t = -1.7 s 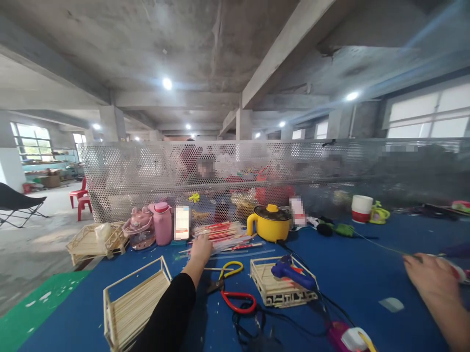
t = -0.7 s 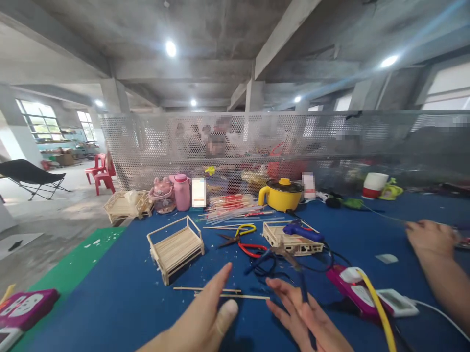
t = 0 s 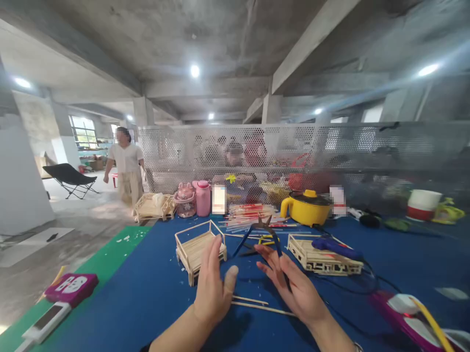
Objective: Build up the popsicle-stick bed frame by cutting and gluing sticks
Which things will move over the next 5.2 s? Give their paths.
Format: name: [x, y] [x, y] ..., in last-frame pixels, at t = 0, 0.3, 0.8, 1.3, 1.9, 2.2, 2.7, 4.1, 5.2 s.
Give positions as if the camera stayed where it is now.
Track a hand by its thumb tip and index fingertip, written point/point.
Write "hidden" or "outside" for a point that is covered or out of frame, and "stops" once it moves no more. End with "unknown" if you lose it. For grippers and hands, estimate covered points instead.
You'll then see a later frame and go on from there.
popsicle-stick bed frame with end rails: [200, 250] [200, 250] [200, 250] [200, 250] [207, 249] [214, 247] stops
blue-handled cutting pliers: [261, 240] [273, 257] [302, 283] [291, 274] [272, 252] [275, 253] [275, 249] [274, 294] [269, 285]
thin wooden stick: [263, 308] [263, 308] [263, 308] [263, 308] [263, 308] [263, 308] [263, 308] [239, 277] [233, 309]
thin wooden stick: [246, 299] [246, 299] [246, 299] [239, 286] [249, 310] stops
left hand: [234, 271]/[227, 247] [263, 292]/[264, 279] [217, 292]/[218, 296] [216, 292]/[219, 296] [212, 251]/[203, 258] [224, 255]/[222, 237] [185, 229]/[189, 225] [241, 294]/[239, 290] [231, 323]/[230, 322]
right hand: [281, 256]/[267, 252] [270, 281]/[269, 295] [312, 291]/[304, 305] [297, 305]/[291, 291] [270, 263]/[268, 269] [275, 266]/[271, 273] [275, 266]/[272, 275] [282, 306]/[283, 321] [272, 293]/[279, 315]

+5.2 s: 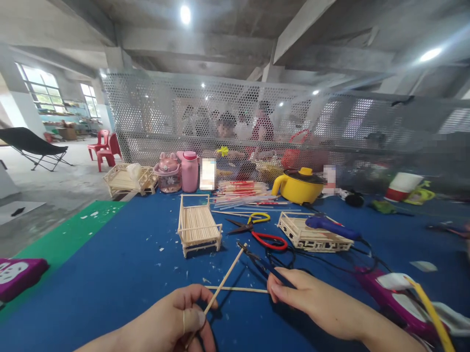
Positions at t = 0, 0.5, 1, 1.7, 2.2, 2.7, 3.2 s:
blue-handled cutting pliers: [264, 268] [260, 268] [247, 267] [248, 274] [253, 277] [244, 294] [255, 285]
thin wooden stick: [219, 288] [219, 290] [221, 264] [215, 272] [212, 268] [201, 259] [206, 255]
left hand: [217, 315]/[215, 309] [221, 312]/[217, 310] [220, 272]/[222, 282] [220, 283]/[218, 301] [217, 274]/[218, 289] [209, 262]/[209, 279] [210, 265]/[216, 268]
right hand: [269, 279]/[273, 301] [266, 280]/[273, 302] [262, 296]/[255, 289] [267, 296]/[258, 290] [272, 317]/[256, 312] [271, 328]/[231, 321] [292, 326]/[238, 300]

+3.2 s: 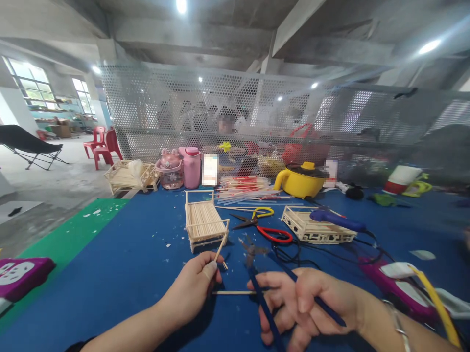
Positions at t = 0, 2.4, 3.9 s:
blue-handled cutting pliers: [268, 279] [256, 283] [272, 261]
thin wooden stick: [219, 250] [214, 254] [233, 255]
left hand: [220, 261]/[225, 263] [222, 260]/[223, 262] [242, 247]/[238, 256]
right hand: [308, 318]/[251, 294] [301, 328]/[241, 304] [271, 275]/[275, 249]

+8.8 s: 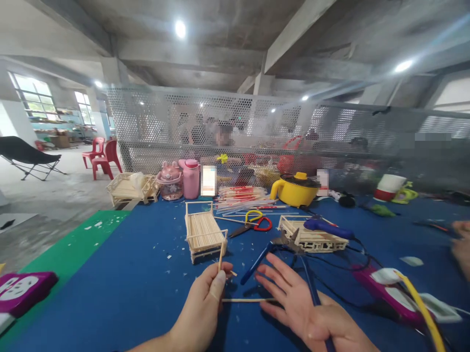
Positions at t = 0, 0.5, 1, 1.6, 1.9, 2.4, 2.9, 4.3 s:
blue-handled cutting pliers: [286, 260] [275, 263] [253, 279] [248, 281] [245, 278] [255, 291] [263, 279] [248, 281]
thin wooden stick: [221, 259] [231, 271] [229, 265] [230, 266] [226, 270] [210, 253] [214, 256] [229, 259]
left hand: [227, 264]/[231, 267] [241, 280]/[247, 284] [233, 272]/[239, 281] [234, 270]/[240, 288] [230, 270]/[236, 288] [214, 252]/[222, 262] [221, 262]/[224, 254] [230, 265]/[233, 281]
right hand: [292, 301]/[262, 257] [291, 316]/[255, 255] [295, 323]/[258, 274] [279, 309]/[249, 283] [276, 303]/[252, 266] [279, 328]/[242, 306] [305, 332]/[244, 281] [275, 328]/[251, 304]

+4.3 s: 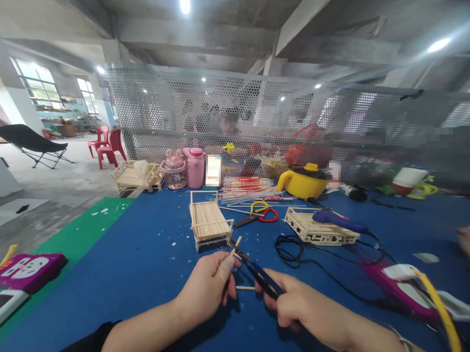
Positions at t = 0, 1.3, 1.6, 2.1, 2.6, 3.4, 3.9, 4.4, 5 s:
blue-handled cutting pliers: [256, 271] [274, 262] [262, 268] [265, 268] [260, 274] [252, 269] [251, 281] [248, 261] [264, 281]
thin wooden stick: [235, 248] [223, 244] [233, 248] [237, 248] [238, 251] [238, 256] [228, 257] [226, 256] hidden
left hand: [237, 255]/[239, 270] [230, 249]/[231, 250] [239, 254]/[238, 261] [240, 256]/[240, 276] [238, 256]/[233, 285] [237, 259]/[231, 291] [233, 254]/[228, 285] [227, 256]/[222, 283] [236, 274]/[227, 291]
right hand: [283, 319]/[258, 294] [308, 316]/[258, 262] [295, 302]/[264, 258] [287, 293]/[257, 257] [291, 309]/[254, 264] [284, 298]/[257, 254] [283, 346]/[246, 305] [278, 278]/[254, 244] [302, 329]/[266, 299]

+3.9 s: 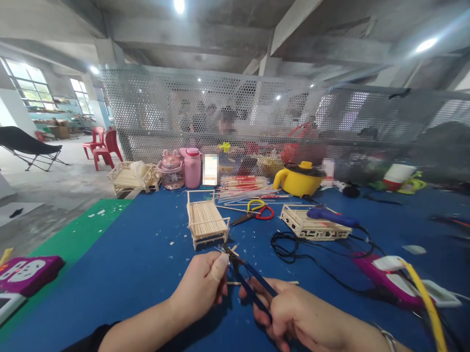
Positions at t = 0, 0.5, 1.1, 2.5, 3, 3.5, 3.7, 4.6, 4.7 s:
blue-handled cutting pliers: [247, 276] [244, 257] [259, 276] [264, 287] [263, 282] [258, 251] [257, 240] [262, 245] [266, 248]
left hand: [229, 251]/[225, 281] [224, 253]/[219, 279] [232, 270]/[223, 287] unknown
right hand: [277, 335]/[242, 299] [273, 272]/[249, 241] [295, 319]/[261, 292] [299, 317]/[246, 286] [307, 319]/[246, 288] unknown

